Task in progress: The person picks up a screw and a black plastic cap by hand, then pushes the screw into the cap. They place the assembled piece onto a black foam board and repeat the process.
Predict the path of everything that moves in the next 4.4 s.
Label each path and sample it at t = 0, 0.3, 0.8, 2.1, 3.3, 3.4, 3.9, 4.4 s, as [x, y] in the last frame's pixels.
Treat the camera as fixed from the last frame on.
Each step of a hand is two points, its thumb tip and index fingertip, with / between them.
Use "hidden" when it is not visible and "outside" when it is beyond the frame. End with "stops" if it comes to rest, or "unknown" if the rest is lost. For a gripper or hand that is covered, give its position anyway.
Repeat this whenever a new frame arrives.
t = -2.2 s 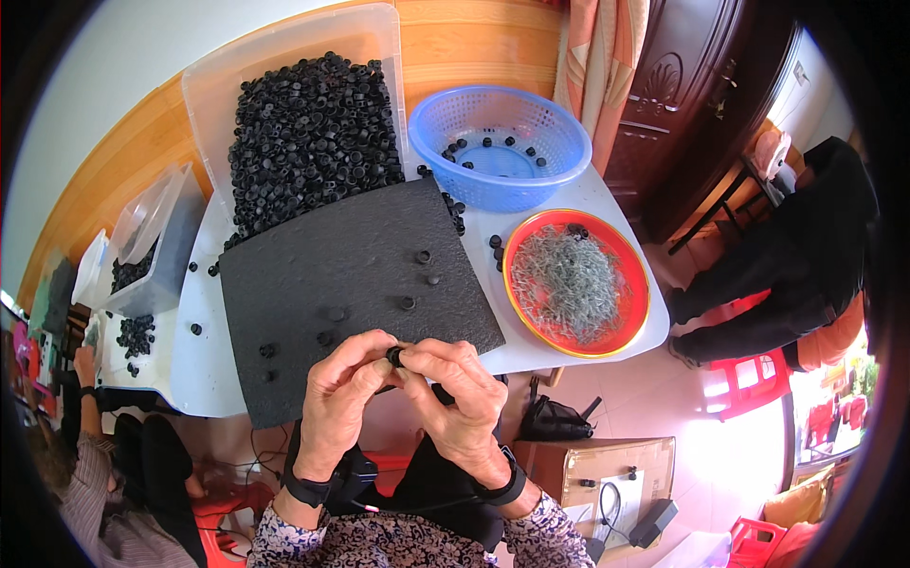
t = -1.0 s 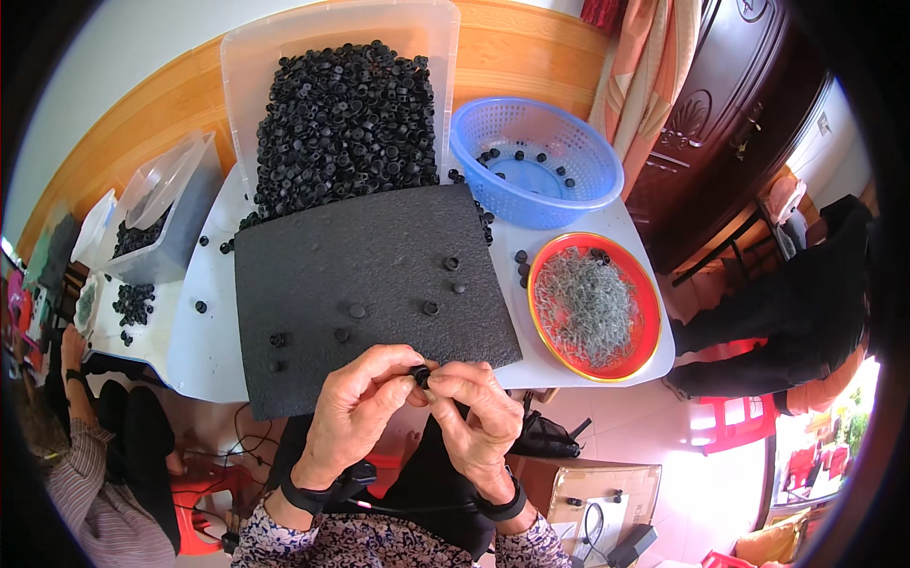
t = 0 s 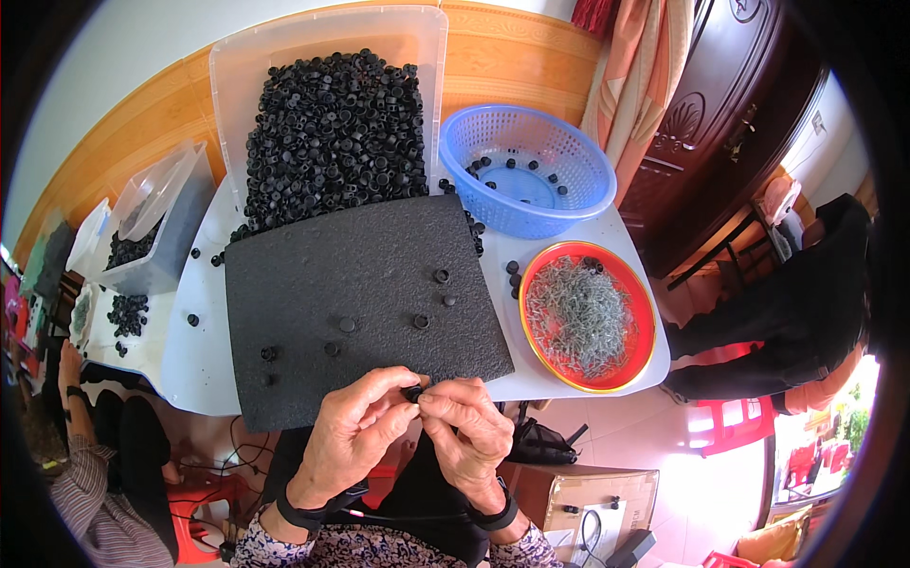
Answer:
left hand: [412, 406]/[417, 381] [412, 409]/[417, 381] [413, 413]/[410, 365] [406, 413]/[401, 355] [412, 407]/[416, 370] [412, 407]/[418, 369] [417, 403]/[424, 371] [421, 406]/[429, 372]
right hand: [417, 412]/[423, 400] [418, 415]/[423, 403] [427, 415]/[426, 404] [422, 417]/[429, 401] [430, 405]/[432, 392] [430, 405]/[432, 392] [432, 403]/[434, 390] [433, 405]/[439, 387]

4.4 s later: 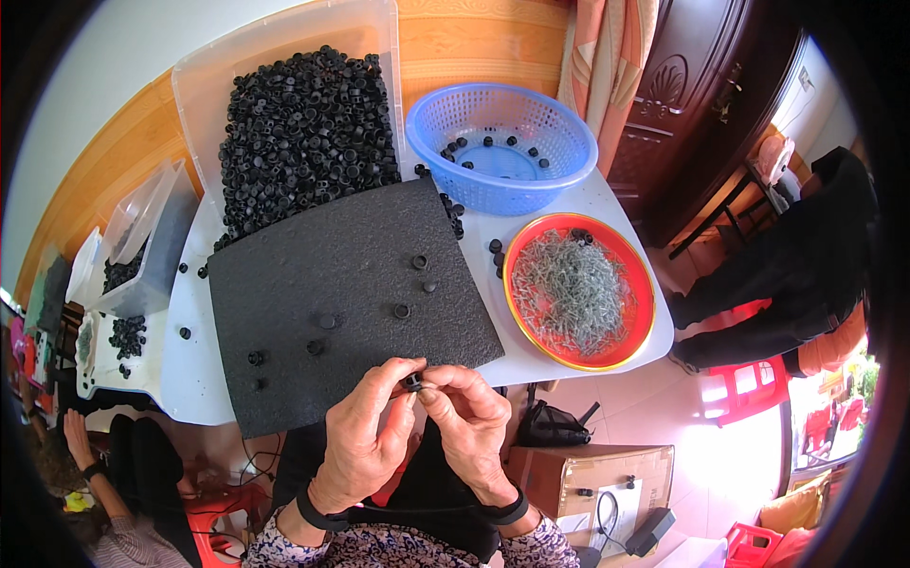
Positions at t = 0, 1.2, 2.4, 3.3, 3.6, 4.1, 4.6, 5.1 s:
left hand: [407, 397]/[410, 361] [387, 387]/[392, 348] [409, 410]/[399, 349] [408, 390]/[417, 374] [410, 389]/[420, 379] [403, 382]/[418, 366] [408, 388]/[421, 380] [409, 385]/[417, 374]
right hand: [420, 396]/[424, 376] [402, 399]/[397, 362] [431, 413]/[415, 381] [426, 401]/[416, 381] [426, 401]/[416, 384] [414, 405]/[418, 368] [421, 408]/[418, 374] [437, 399]/[439, 372]

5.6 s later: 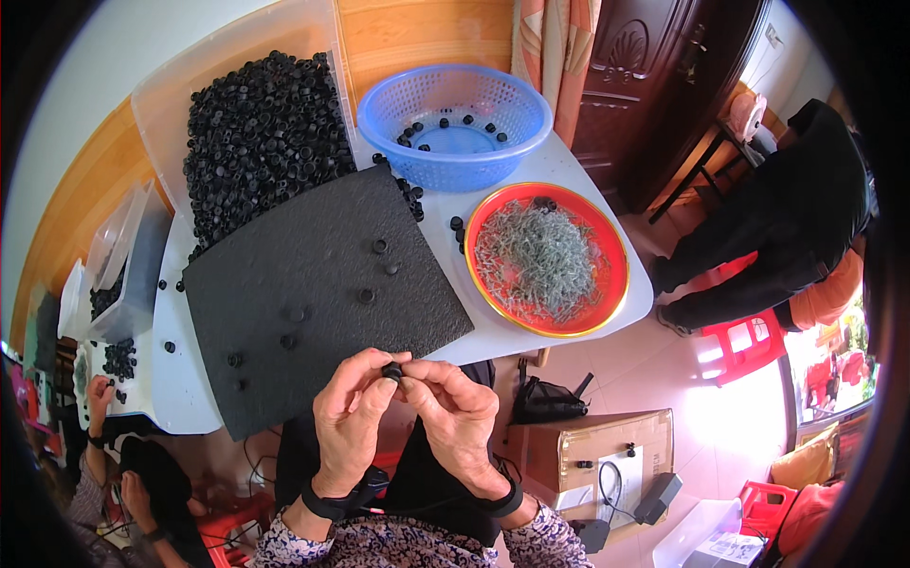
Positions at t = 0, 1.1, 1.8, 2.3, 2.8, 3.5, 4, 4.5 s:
black plastic cap: [391, 372] [401, 378] [408, 384] [414, 391] [412, 384] [413, 385] [409, 381] [407, 376]
left hand: [390, 382]/[388, 355] [406, 392]/[381, 344] [413, 400]/[397, 344] [418, 402]/[415, 349] [413, 400]/[409, 346] [418, 400]/[413, 346] [415, 394]/[400, 338] [413, 387]/[401, 337]
right hand: [406, 385]/[403, 367] [415, 385]/[416, 367] [430, 382]/[420, 371] [432, 396]/[427, 383] [429, 387]/[425, 377] [431, 384]/[429, 378] [424, 401]/[415, 368] [420, 390]/[416, 369]

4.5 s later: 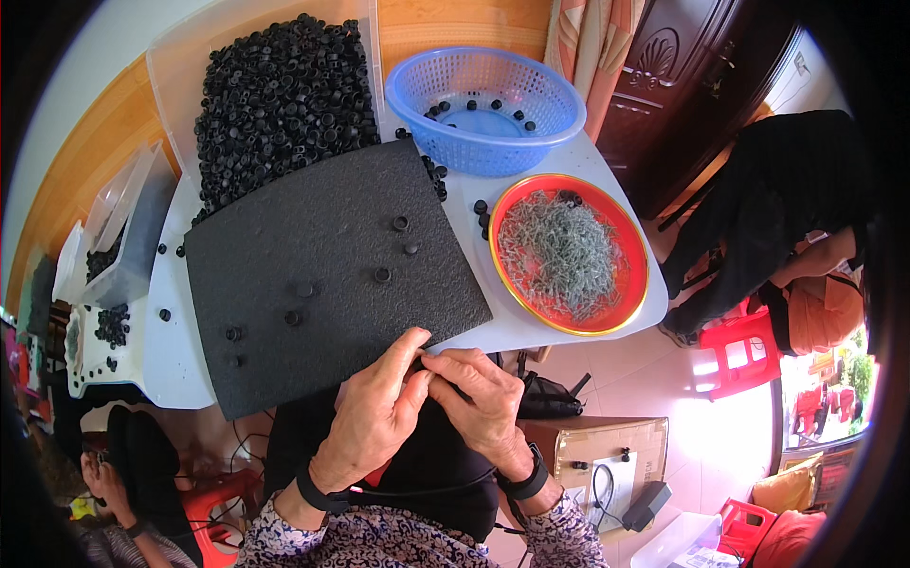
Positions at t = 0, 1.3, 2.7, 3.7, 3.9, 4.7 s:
left hand: [424, 376]/[417, 322] [428, 376]/[422, 342] [409, 380]/[417, 364] stops

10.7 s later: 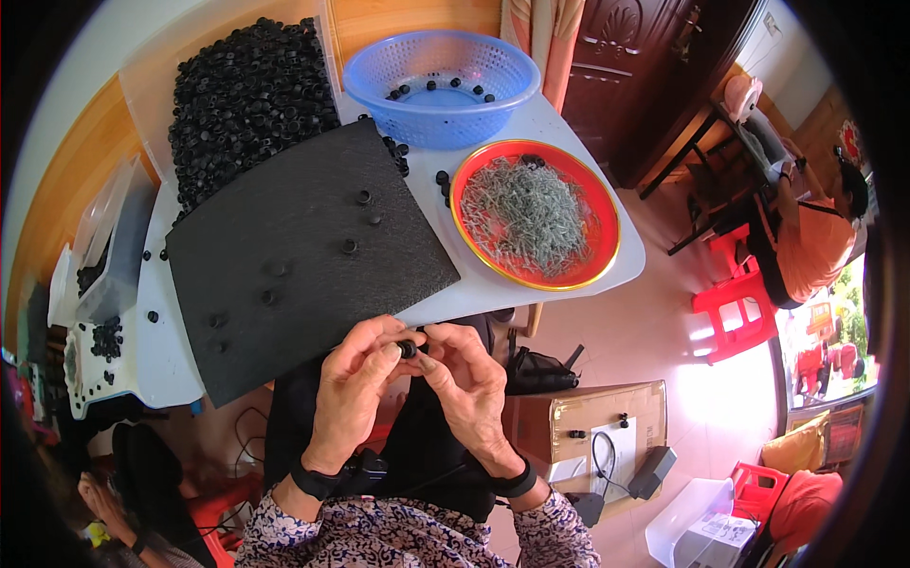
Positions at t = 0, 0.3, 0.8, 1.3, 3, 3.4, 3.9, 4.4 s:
black plastic cap: [407, 348] [406, 351] [407, 348] [409, 351] [429, 359] [422, 358] [413, 353] [385, 336]
small black plastic insert: hidden hidden hidden hidden [442, 362] [436, 358] [438, 348] [425, 307]
left hand: [392, 346]/[404, 322] [394, 351]/[406, 330] [402, 358]/[408, 334] [406, 360]/[410, 333] [419, 366]/[428, 347] [405, 365]/[417, 343] [394, 360]/[407, 339] [368, 343]/[380, 324]
right hand: [417, 365]/[424, 334] [412, 370]/[424, 336] [412, 365]/[423, 334] [412, 368]/[425, 336] [435, 373]/[437, 348] [431, 372]/[428, 348] [434, 360]/[429, 339] [423, 320]/[423, 298]

